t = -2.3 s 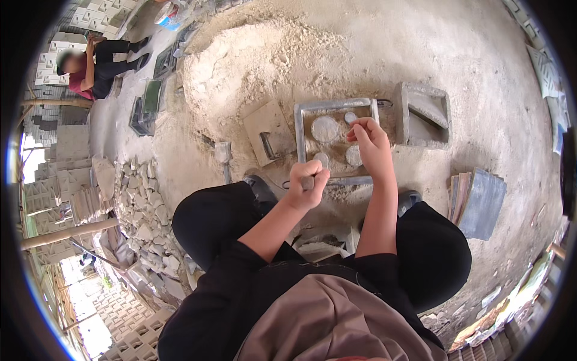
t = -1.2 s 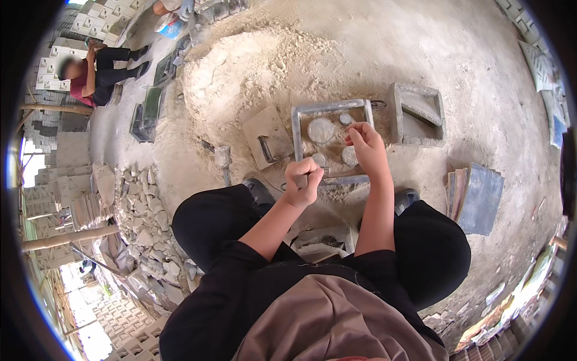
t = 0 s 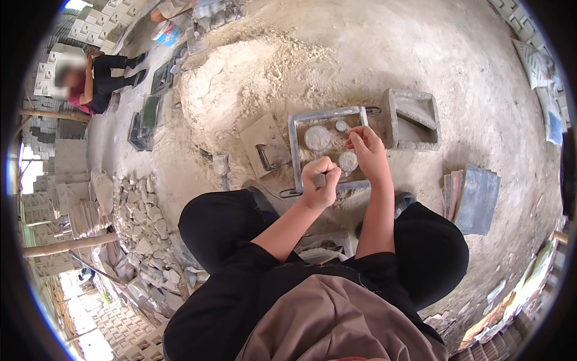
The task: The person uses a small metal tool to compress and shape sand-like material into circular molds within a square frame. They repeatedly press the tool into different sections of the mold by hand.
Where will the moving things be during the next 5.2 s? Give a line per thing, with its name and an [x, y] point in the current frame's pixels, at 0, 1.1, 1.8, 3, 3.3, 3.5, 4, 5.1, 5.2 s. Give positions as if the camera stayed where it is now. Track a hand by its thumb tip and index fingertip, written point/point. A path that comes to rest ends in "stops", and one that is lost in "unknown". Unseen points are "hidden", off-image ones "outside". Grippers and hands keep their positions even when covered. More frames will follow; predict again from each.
small T-shaped metal tamper: [320, 180] [359, 173] [352, 189] [312, 181] [338, 184] [338, 177] [362, 182] [307, 182] [306, 183]
left hand: [336, 168]/[329, 179] [372, 165]/[367, 174] [366, 179]/[359, 188] [330, 168]/[322, 181] [352, 173]/[343, 183] [357, 167]/[348, 178] [374, 174]/[370, 180] [321, 174]/[313, 183] [319, 174]/[311, 185]
right hand: [353, 134]/[351, 135] [387, 128]/[381, 127] [381, 131]/[375, 129] [361, 130]/[358, 131] [364, 125]/[360, 125] [369, 124]/[363, 124] [384, 123]/[377, 121] [359, 127]/[354, 127] [359, 128]/[353, 127]

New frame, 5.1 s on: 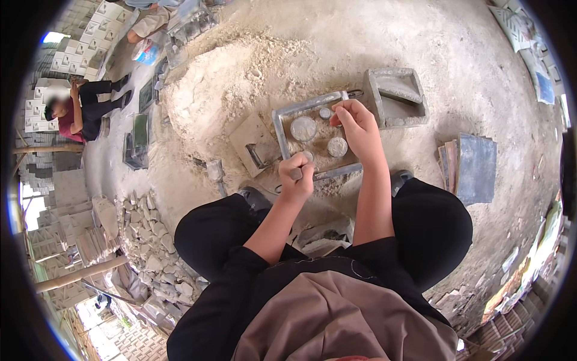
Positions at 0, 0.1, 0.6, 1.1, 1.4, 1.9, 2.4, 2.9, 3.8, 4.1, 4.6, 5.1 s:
small T-shaped metal tamper: [297, 173] [295, 174] [303, 182] [294, 154] [310, 144] [306, 154] [299, 152] [301, 154] [304, 155] [304, 153] [298, 144] [308, 135]
left hand: [309, 163]/[303, 173] [307, 163]/[300, 175] [316, 169]/[308, 179] [305, 141]/[306, 151] [322, 132]/[321, 147] [306, 134]/[308, 151] [306, 133]/[304, 152] [304, 139]/[305, 155] [301, 138]/[300, 155] [289, 134]/[290, 148] [292, 126]/[293, 143] [321, 123]/[317, 139]

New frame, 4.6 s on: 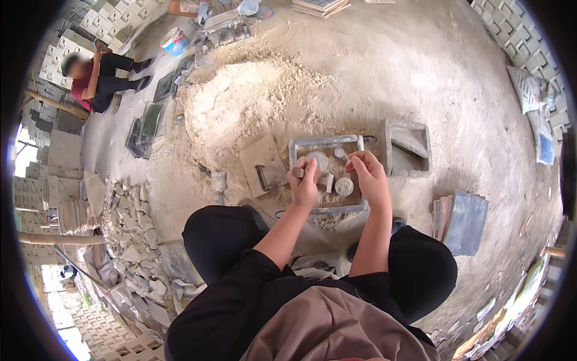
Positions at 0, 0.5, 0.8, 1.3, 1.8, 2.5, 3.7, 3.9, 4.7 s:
small T-shaped metal tamper: [313, 178] [324, 171] [320, 173] [320, 175] [313, 168] [311, 168] [325, 195] [322, 188] [318, 181]
left hand: [311, 160]/[309, 175] [338, 163]/[331, 176] [335, 162]/[328, 176] [333, 161]/[324, 176] [322, 152]/[318, 168] [323, 156]/[317, 173] [340, 183]/[333, 196] [335, 179]/[331, 191] [320, 160]/[323, 180]

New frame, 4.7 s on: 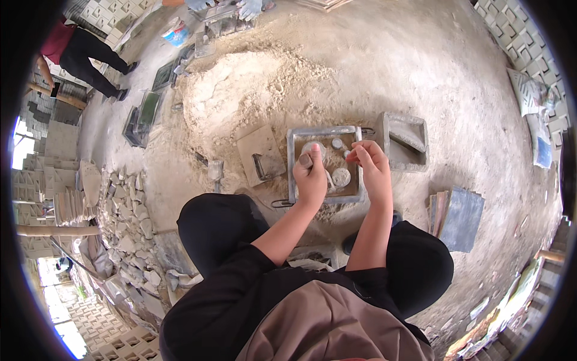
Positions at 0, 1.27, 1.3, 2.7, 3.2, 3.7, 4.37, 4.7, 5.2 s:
small T-shaped metal tamper: [315, 169] [325, 188] [323, 186] [302, 199] [318, 196] [324, 198] [320, 196] [306, 191] [301, 198]
left hand: [317, 148]/[320, 168] [228, 147]/[216, 124] [230, 149]/[219, 126] [261, 154]/[266, 141] [275, 153]/[280, 142] [272, 147]/[282, 139] [281, 148]/[288, 140] stops
right hand: [360, 146]/[353, 145] [337, 175]/[342, 192] [337, 176]/[342, 191] [315, 183]/[323, 206] [355, 184]/[347, 205] [351, 180]/[344, 204] [348, 171]/[343, 196] [322, 179]/[327, 199] [318, 186]/[326, 207]

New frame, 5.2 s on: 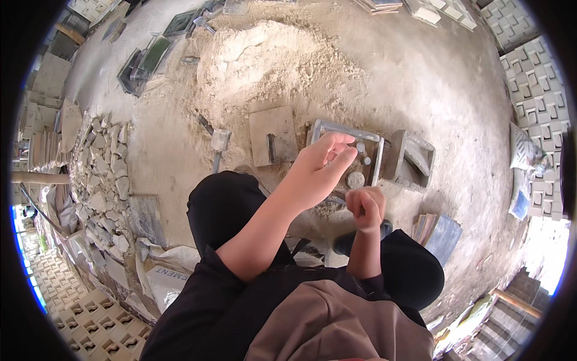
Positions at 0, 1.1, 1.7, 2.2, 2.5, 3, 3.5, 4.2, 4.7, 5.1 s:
small T-shaped metal tamper: [342, 200] [330, 202] [341, 205] [347, 197] [346, 175] [334, 159] [331, 160] [328, 161] [329, 161] [335, 152]
left hand: [350, 151]/[352, 141] [348, 149]/[346, 141] [313, 160]/[307, 161] [313, 160]/[310, 161] [313, 160]/[309, 160] [313, 159]/[309, 159] [310, 158]/[306, 159] [307, 160]/[304, 159] stops
right hand: [365, 194]/[362, 213] [352, 195]/[347, 215] [370, 197]/[366, 216] [386, 190]/[378, 207] [383, 168]/[372, 185] [363, 160]/[358, 180] [355, 169]/[355, 183] [353, 156]/[352, 175] [358, 146]/[351, 168] [360, 134]/[360, 153]

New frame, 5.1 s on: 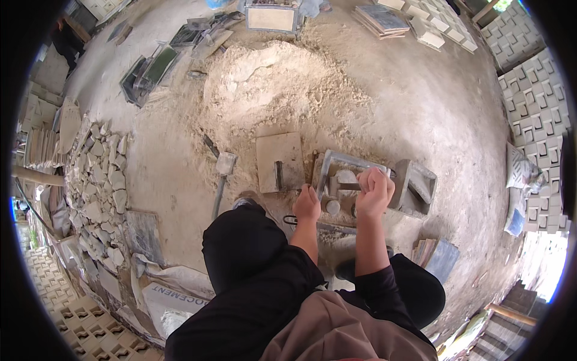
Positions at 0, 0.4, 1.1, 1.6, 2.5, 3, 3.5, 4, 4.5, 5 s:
small T-shaped metal tamper: [348, 187] [342, 172] [349, 160] [347, 160] [341, 221] [337, 223] [339, 217] [336, 223] [331, 226] [328, 230]
right hand: [373, 170]/[372, 188] [366, 145]/[360, 164] [389, 132]/[379, 152] [382, 134]/[374, 156] [365, 206]/[360, 229] [363, 205]/[356, 226] [357, 199]/[354, 218] [344, 219]/[350, 233] [342, 232]/[344, 245] [350, 214]/[343, 232]

